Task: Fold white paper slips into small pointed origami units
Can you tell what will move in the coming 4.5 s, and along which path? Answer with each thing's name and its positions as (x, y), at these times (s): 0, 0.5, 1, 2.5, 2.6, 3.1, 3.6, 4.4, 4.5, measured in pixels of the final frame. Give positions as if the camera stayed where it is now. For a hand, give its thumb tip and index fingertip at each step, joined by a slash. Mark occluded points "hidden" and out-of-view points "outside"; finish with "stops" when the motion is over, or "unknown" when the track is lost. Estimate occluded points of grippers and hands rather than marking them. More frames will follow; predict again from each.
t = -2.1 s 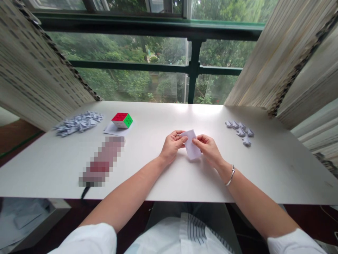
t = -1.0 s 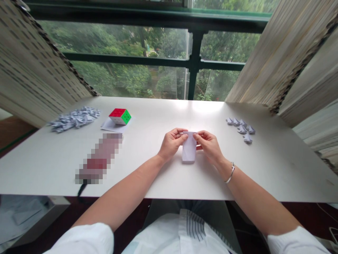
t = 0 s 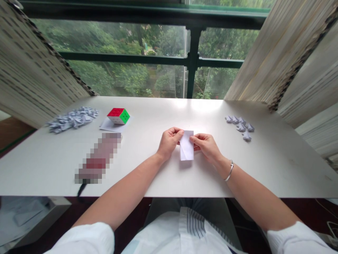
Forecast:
white paper slip: (186, 145) (184, 151) (178, 143) (190, 139) (191, 137) (191, 139) (190, 140) (187, 147) (186, 147)
left hand: (186, 131)/(184, 133) (188, 134)/(186, 136) (181, 128)/(178, 130) (191, 140)/(187, 130) (191, 140)/(186, 129) (189, 137)/(187, 134) (188, 138)/(186, 135) (191, 138)/(189, 137) (191, 138)/(189, 139)
right hand: (189, 137)/(191, 141) (184, 142)/(190, 147) (185, 143)/(189, 149) (193, 135)/(193, 132) (194, 133)/(195, 131) (193, 134)/(193, 137) (192, 135)/(194, 138) (188, 139)/(188, 144) (187, 140)/(188, 145)

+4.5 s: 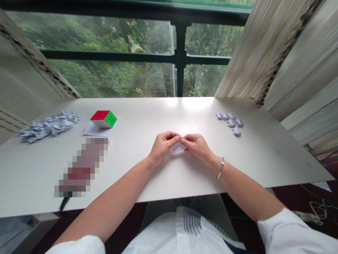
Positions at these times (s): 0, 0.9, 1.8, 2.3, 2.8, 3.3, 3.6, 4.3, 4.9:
white paper slip: (178, 147) (176, 145) (181, 133) (179, 133) (190, 126) (179, 132) (176, 130) (178, 133) (182, 132)
left hand: (183, 137)/(181, 139) (181, 135)/(179, 136) (183, 140)/(183, 134) (184, 141)/(183, 141) (174, 135)/(171, 136) (180, 138)/(178, 137) (178, 136)/(176, 134) (178, 133)/(179, 126) (180, 142)/(181, 127)
right hand: (178, 140)/(180, 145) (179, 141)/(181, 146) (186, 134)/(187, 139) (183, 133)/(185, 138) (194, 126)/(195, 132) (183, 135)/(182, 134) (186, 136)/(183, 127) (185, 138)/(180, 137) (187, 130)/(188, 135)

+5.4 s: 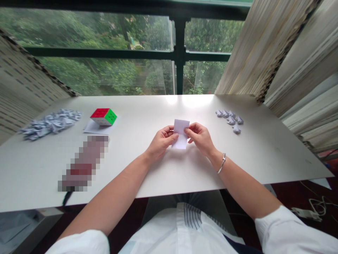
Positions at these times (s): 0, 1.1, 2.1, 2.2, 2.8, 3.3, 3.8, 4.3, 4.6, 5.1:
white paper slip: (181, 134) (180, 130) (174, 127) stops
left hand: (180, 136)/(180, 130) (172, 130)/(174, 125) (177, 131)/(178, 132) (177, 132)/(178, 133) (182, 136)/(182, 132) (182, 135)/(182, 131) (182, 135)/(182, 133) stops
right hand: (185, 129)/(188, 131) (189, 130)/(187, 122) (180, 136)/(180, 134) (181, 134)/(182, 135) (183, 130)/(188, 131) (183, 129)/(187, 128) (183, 130)/(185, 133) (180, 132)/(184, 136) stops

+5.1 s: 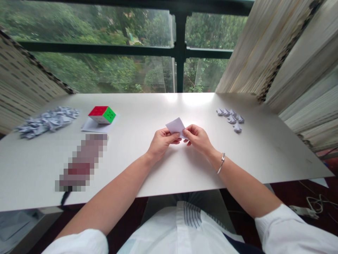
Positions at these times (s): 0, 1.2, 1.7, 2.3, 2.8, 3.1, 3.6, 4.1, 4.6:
white paper slip: (176, 127) (172, 125) (170, 125) (174, 121) (172, 121) (176, 121) (172, 120) (176, 124) (182, 125)
left hand: (182, 134)/(181, 133) (179, 132)/(178, 132) (178, 132)/(176, 136) (174, 128)/(167, 135) (182, 133)/(181, 134) (169, 125)/(167, 128) (174, 127)/(174, 128) (174, 128)/(174, 129) (178, 130)/(175, 130)
right hand: (182, 130)/(185, 134) (181, 130)/(185, 136) (180, 130)/(186, 137) (185, 126)/(188, 133) (181, 128)/(183, 136) (183, 127)/(185, 134) (178, 132)/(181, 136) (180, 138)/(176, 137) (179, 135)/(178, 135)

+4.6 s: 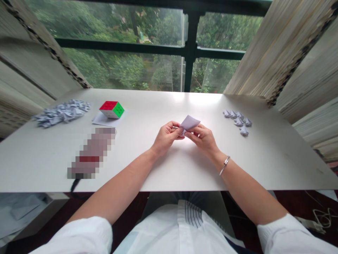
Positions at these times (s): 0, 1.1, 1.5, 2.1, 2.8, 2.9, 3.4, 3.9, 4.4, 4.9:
white paper slip: (189, 124) (190, 122) (190, 123) (187, 122) (187, 121) (187, 122) (187, 122) (184, 122) (184, 123) (181, 124)
left hand: (185, 128)/(181, 128) (188, 131)/(180, 126) (186, 129)/(183, 129) (184, 126)/(183, 127) (185, 126)/(182, 128) (185, 125)/(182, 128) (187, 128)/(183, 131) (187, 130)/(185, 131) (189, 132)/(188, 132) (187, 132)/(185, 133)
right hand: (185, 134)/(184, 134) (186, 132)/(189, 136) (186, 133)/(190, 136) (188, 129)/(192, 127) (190, 128)/(192, 126) (190, 127)/(192, 126) (191, 125)/(192, 130) (189, 127)/(189, 132) (188, 130)/(190, 134) (184, 132)/(188, 133)

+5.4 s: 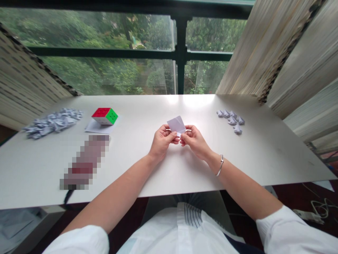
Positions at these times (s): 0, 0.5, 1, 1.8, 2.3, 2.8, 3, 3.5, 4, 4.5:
white paper slip: (177, 126) (175, 125) (179, 140) (177, 138) (181, 136) (182, 135) (182, 138) (180, 140) (186, 142) (180, 143)
left hand: (179, 132)/(175, 129) (178, 132)/(173, 127) (176, 132)/(169, 119) (177, 130)/(178, 129) (180, 132)/(179, 128) (180, 134)/(176, 130) (180, 135)/(176, 132) (179, 136)/(176, 134) (182, 138)/(180, 135) (178, 135)/(176, 132)
right hand: (179, 134)/(184, 129) (180, 135)/(184, 128) (189, 133)/(184, 132) (182, 134)/(182, 130) (186, 129)/(183, 129) (187, 127)/(185, 130) (184, 130)/(185, 130) (184, 131)/(185, 134) (183, 131)/(185, 134) (183, 136)/(182, 134)

